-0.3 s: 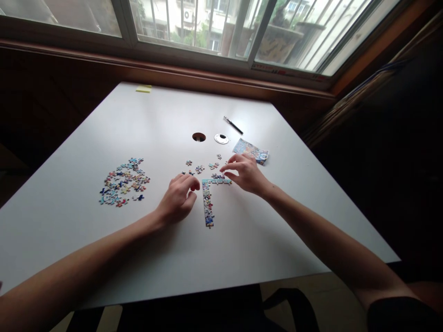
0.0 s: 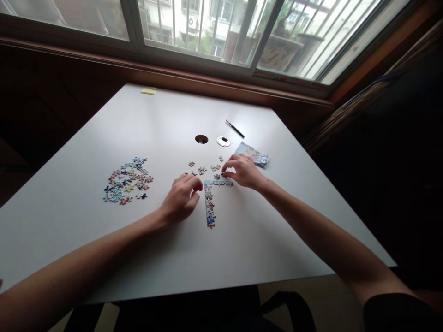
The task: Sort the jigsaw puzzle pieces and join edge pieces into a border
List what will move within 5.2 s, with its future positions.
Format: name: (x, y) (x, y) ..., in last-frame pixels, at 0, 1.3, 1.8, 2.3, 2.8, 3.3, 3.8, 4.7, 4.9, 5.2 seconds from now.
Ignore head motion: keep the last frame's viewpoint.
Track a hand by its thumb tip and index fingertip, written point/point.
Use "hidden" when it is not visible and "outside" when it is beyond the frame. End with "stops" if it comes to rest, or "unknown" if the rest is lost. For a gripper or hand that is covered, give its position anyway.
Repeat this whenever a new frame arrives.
pink puzzle piece: (224, 175) (240, 182) stops
blue and orange corner puzzle piece: (202, 170) (202, 170) (200, 170) (199, 169) (212, 185) (223, 218) (221, 220) (214, 229) stops
left hand: (194, 193)/(199, 193) (186, 184)/(191, 184) (186, 175)/(189, 173) (185, 176)/(187, 175) (208, 195)/(210, 186) (219, 225)/(225, 217) (218, 229)/(223, 213) (209, 231)/(211, 228) stops
right hand: (224, 173)/(222, 173) (235, 172)/(232, 175) (203, 173)/(198, 171) (201, 171)/(197, 171) (216, 185)/(217, 183) (224, 223)/(225, 219) (228, 224)/(227, 224) (221, 229)/(223, 233) stops

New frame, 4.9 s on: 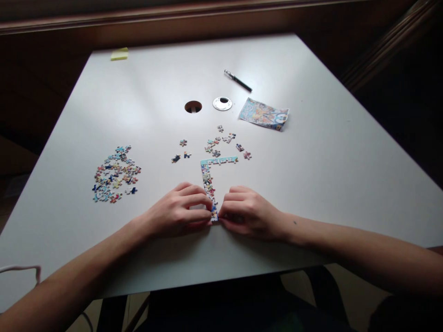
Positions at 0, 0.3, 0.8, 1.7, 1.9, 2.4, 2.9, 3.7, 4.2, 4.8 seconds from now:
left hand: (209, 221)/(210, 219) (209, 220)/(209, 219) (210, 218)/(211, 219) (210, 219)/(207, 220) (209, 219)/(210, 219) (174, 172)/(169, 179) (212, 212)/(209, 168) (210, 212)/(209, 168) (203, 204)/(208, 169) (184, 191)/(187, 189)
right hand: (223, 218)/(227, 222) (223, 218)/(228, 222) (224, 217)/(230, 223) (227, 216)/(231, 224) (226, 217)/(234, 225) (264, 134)/(264, 139) (234, 165)/(229, 163) (242, 159)/(236, 158) (245, 158)/(239, 157) (251, 154)/(253, 156)

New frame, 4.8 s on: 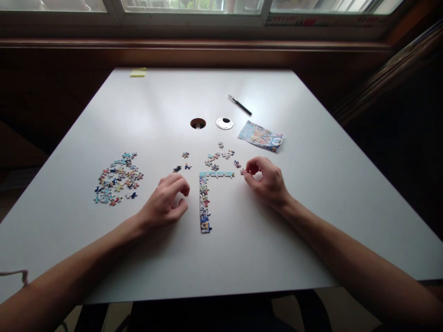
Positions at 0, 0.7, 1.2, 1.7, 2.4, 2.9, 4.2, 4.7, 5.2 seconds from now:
left hand: (182, 201)/(185, 199) (179, 203)/(178, 206) (178, 204)/(178, 206) (178, 204)/(178, 205) (178, 203)/(179, 205) (178, 203)/(178, 205) (178, 203)/(178, 204) (178, 203)/(178, 204) (189, 177)/(189, 178)
right hand: (247, 172)/(249, 174) (252, 170)/(263, 175) (251, 170)/(262, 175) (251, 171)/(262, 176) (251, 170)/(262, 175) (251, 175)/(244, 167) (248, 173)/(246, 170) (249, 170)/(245, 168) (247, 168)/(243, 167)

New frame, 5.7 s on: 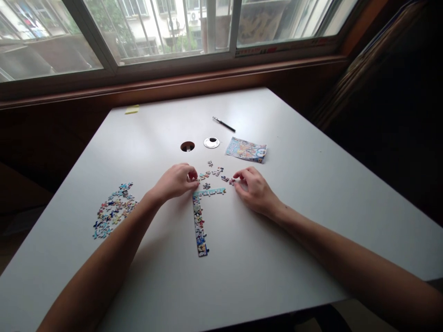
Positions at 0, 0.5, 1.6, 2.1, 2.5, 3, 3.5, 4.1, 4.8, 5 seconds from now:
light blue corner puzzle piece: (202, 176) (199, 176) (225, 192) stops
left hand: (198, 183)/(196, 183) (202, 178)/(200, 177) (226, 194)/(227, 193) (214, 191)/(223, 191) (215, 195)/(226, 197) (215, 196)/(223, 201) stops
right hand: (237, 184)/(233, 179) (235, 184)/(233, 181) (230, 195)/(227, 192) (229, 197)/(227, 195) (228, 197)/(226, 195) (228, 196)/(225, 194) (229, 196)/(227, 193) (234, 192)/(226, 195) stops

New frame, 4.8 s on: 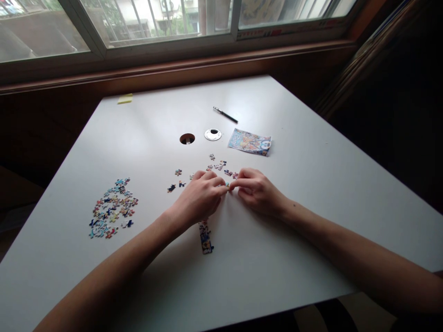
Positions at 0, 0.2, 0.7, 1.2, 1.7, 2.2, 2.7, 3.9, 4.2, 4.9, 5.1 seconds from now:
pale green edge puzzle piece: hidden hidden (193, 178) (193, 178) (193, 178) (193, 178) (193, 176) (192, 174) (190, 173) (209, 179) (229, 192)
left hand: (223, 193)/(224, 197) (221, 192)/(225, 197) (215, 192)/(227, 195) (173, 164)/(176, 167) (179, 173)/(178, 176) (179, 173)/(178, 175) (192, 176)/(197, 177) (190, 173)/(194, 175) (190, 173)/(191, 174) (208, 182)/(209, 184) (230, 193)/(228, 192)
right hand: (239, 187)/(230, 191) (239, 187)/(230, 192) (247, 179)/(242, 180) (247, 180)/(243, 180) (247, 180)/(243, 181) (247, 180)/(242, 181) (247, 180)/(242, 181) (247, 180)/(243, 181) (247, 180)/(243, 181) (244, 183)/(240, 183) (234, 200)/(233, 194)

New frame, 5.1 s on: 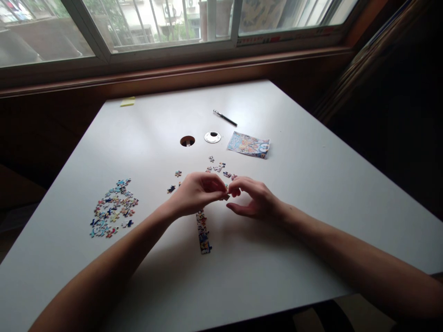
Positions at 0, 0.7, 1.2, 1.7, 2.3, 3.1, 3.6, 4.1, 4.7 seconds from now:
left hand: (228, 194)/(226, 193) (230, 191)/(228, 191) (217, 189)/(225, 190) (220, 195)/(228, 198) (220, 198)/(229, 198) (219, 199)/(229, 197) (222, 199)/(229, 198) stops

